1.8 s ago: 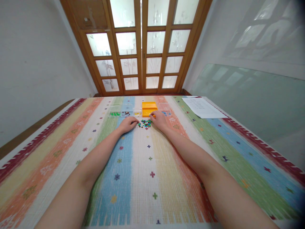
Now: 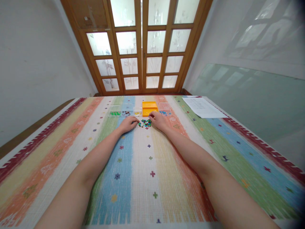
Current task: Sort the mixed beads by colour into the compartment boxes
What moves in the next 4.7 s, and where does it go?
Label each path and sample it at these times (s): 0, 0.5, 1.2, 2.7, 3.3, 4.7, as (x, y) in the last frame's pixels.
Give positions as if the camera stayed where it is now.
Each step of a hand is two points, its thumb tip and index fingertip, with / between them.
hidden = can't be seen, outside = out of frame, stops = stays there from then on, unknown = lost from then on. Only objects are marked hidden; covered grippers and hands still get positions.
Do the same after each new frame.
right hand: (151, 117)/(149, 118) (150, 118)/(148, 118) (149, 118)/(148, 120) (151, 117)/(148, 115) (152, 117)/(148, 116) (157, 114)/(154, 114)

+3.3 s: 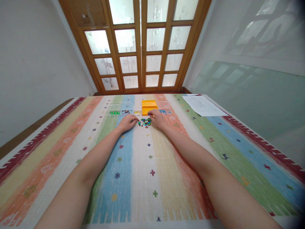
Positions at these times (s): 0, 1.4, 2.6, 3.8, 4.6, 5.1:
right hand: (151, 116)/(147, 115) (157, 113)/(154, 113) (149, 117)/(147, 118) (142, 120)/(139, 118) (150, 115)/(149, 115) (149, 115)/(148, 115)

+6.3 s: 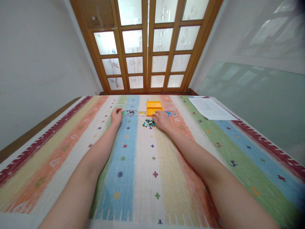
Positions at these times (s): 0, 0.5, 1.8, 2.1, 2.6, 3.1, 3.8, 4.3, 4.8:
left hand: (122, 112)/(122, 109) (121, 113)/(122, 108) (132, 116)/(135, 115) (132, 116)/(135, 115) (132, 117)/(135, 116) (140, 121)/(143, 122) (140, 122)/(142, 122) (143, 125)/(147, 126) (144, 126)/(147, 127)
right hand: (153, 117)/(152, 116) (153, 117)/(153, 117) (142, 128)/(138, 125) (146, 122)/(142, 118) (159, 112)/(156, 109) (152, 117)/(150, 116) (146, 124)/(143, 125) (148, 120)/(147, 123) (148, 120)/(148, 123)

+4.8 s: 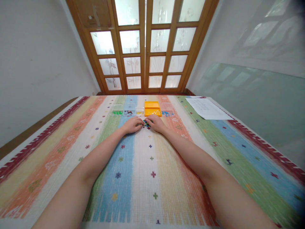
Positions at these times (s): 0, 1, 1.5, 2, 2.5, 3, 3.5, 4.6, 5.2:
small green bead: (143, 125) (142, 121) (122, 110) hidden hidden hidden hidden hidden hidden
left hand: (142, 126)/(145, 127) (141, 123)/(144, 124) (122, 110)/(124, 109) (117, 111)/(119, 108) (129, 115)/(132, 115) (138, 125)/(141, 126) (139, 125)/(142, 126) (138, 121)/(139, 123) (131, 113)/(133, 115)

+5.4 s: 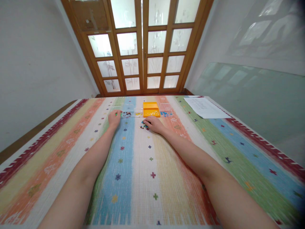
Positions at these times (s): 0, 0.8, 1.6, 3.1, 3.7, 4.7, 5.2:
left hand: (119, 111)/(123, 113) (123, 114)/(126, 114) (135, 121)/(136, 122) (136, 122)/(137, 123) (139, 125)/(142, 122) (134, 119)/(137, 118) (131, 118)/(132, 114)
right hand: (144, 122)/(144, 124) (144, 122)/(144, 124) (143, 127)/(140, 126) (143, 126)/(139, 124) (163, 110)/(160, 110) (156, 114)/(154, 113) (155, 114)/(153, 114)

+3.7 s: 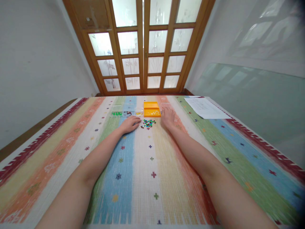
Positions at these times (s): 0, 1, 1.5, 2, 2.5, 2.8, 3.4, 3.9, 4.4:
small blue bead: hidden hidden hidden hidden hidden hidden hidden (145, 118) (166, 111)
left hand: (139, 124)/(143, 122) (134, 119)/(138, 117) (131, 117)/(133, 113) (135, 120)/(138, 118) (136, 120)/(138, 119) stops
right hand: (163, 110)/(161, 110) (157, 113)/(155, 113) (156, 114)/(154, 114) (143, 123)/(141, 123) (143, 125)/(140, 124) (143, 124)/(140, 124) (143, 123)/(141, 124) (146, 118)/(144, 117) (170, 107)/(165, 105)

